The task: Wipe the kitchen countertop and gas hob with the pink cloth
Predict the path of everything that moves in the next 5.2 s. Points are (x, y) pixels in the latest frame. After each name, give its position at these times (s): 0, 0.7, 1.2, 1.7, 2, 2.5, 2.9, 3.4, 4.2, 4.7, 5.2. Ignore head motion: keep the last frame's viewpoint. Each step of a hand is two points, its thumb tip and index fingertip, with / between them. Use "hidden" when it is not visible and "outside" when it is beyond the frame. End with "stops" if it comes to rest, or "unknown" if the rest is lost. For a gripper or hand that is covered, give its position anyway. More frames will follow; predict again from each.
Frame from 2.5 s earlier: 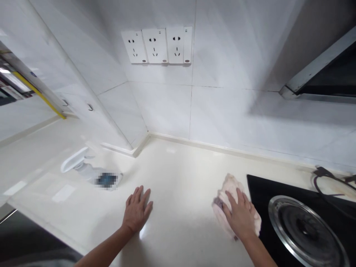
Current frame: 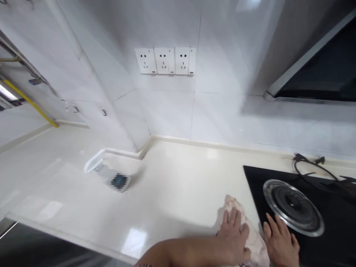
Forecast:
pink cloth: (242, 231) (134, 227) (164, 218) (203, 230) (152, 218) (176, 190) (210, 225) (187, 177) (238, 199) (214, 162) (179, 168)
left hand: (253, 253)/(247, 225) (125, 229)/(130, 214) (166, 219)/(163, 200) (201, 249)/(204, 224) (150, 221)/(152, 205) (180, 190)/(178, 178) (211, 242)/(216, 219) (191, 176)/(188, 166) (246, 208)/(246, 191) (218, 164)/(216, 154) (182, 167)/(178, 158)

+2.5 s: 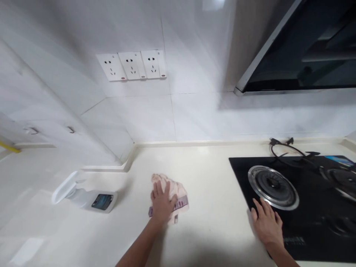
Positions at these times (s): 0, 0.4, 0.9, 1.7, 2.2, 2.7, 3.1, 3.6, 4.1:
pink cloth: (169, 197) (207, 224) (179, 180) (229, 192) (203, 160) (170, 173) (171, 204) (189, 179) (204, 219)
left hand: (173, 196)/(169, 183) (210, 240)/(211, 216) (183, 179)/(178, 169) (237, 199)/(235, 183) (206, 161)/(204, 152) (172, 171)/(168, 163) (171, 204)/(169, 190) (194, 182)/(188, 170) (207, 226)/(207, 206)

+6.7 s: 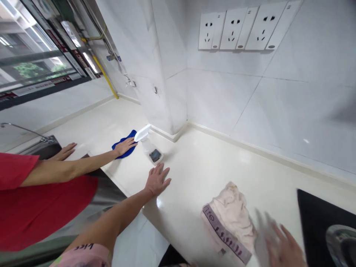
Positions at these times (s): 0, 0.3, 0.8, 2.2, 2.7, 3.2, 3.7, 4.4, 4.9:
pink cloth: (230, 222) (204, 216) (180, 195) (234, 173) (182, 208) (266, 198) (307, 198) outside (289, 214)
left hand: (169, 179)/(168, 169) (167, 178)/(168, 169) (164, 178)/(168, 171) (165, 175)/(167, 169) (164, 176)/(166, 169) (164, 173)/(166, 167) (165, 172)/(167, 166) stops
right hand: (255, 234)/(257, 218) (202, 222)/(205, 205) (175, 197)/(171, 186) (225, 170)/(232, 163) (172, 217)/(175, 201) (266, 197)/(269, 196) (302, 195)/(310, 192) outside (277, 209)/(281, 201)

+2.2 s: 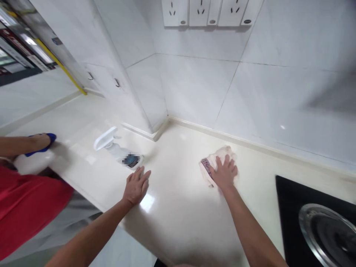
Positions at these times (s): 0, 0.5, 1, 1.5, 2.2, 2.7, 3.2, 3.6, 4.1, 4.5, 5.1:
pink cloth: (218, 168) (166, 214) (248, 189) (283, 184) outside (268, 202) (183, 214) (259, 246) outside outside outside
left hand: (146, 180)/(149, 172) (145, 181)/(148, 172) (145, 178)/(148, 170) (146, 177)/(148, 169) (148, 176)/(149, 168) (148, 177)/(149, 168) (148, 176)/(149, 168) (148, 177)/(151, 163) (152, 178)/(155, 163) (196, 183)/(192, 174) (194, 183)/(189, 174)
right hand: (209, 166)/(216, 158) (155, 227)/(158, 208) (248, 188)/(251, 187) (280, 182)/(286, 178) outside (258, 199)/(261, 190) (170, 230)/(176, 210) (252, 245)/(253, 241) outside outside (350, 218)/(338, 202)

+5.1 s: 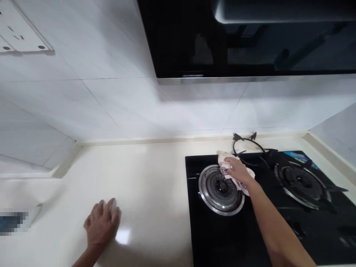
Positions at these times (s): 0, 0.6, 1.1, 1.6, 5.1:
pink cloth: (235, 171) (199, 167) (216, 219) (251, 235) (320, 248)
right hand: (229, 170)/(224, 161) (187, 170)/(187, 164) (203, 225)/(204, 216) (230, 220)/(239, 209) (308, 247)/(309, 238)

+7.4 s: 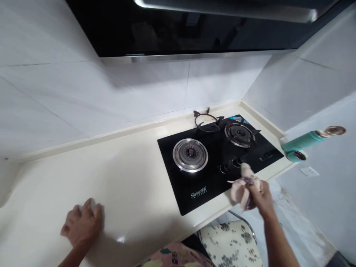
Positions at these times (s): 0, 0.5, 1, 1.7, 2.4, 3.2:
pink cloth: (246, 188) (231, 193) (164, 233) (201, 191) (139, 241) (165, 218)
left hand: (94, 203)/(90, 197) (97, 206)/(91, 201) (96, 210)/(93, 203) (97, 213)/(94, 206) (99, 216)/(96, 207) (185, 230)/(182, 206)
right hand: (248, 183)/(249, 182) (223, 191)/(232, 185) (155, 245)/(157, 225) (212, 182)/(214, 171) (131, 243)/(130, 224) (198, 198)/(203, 186)

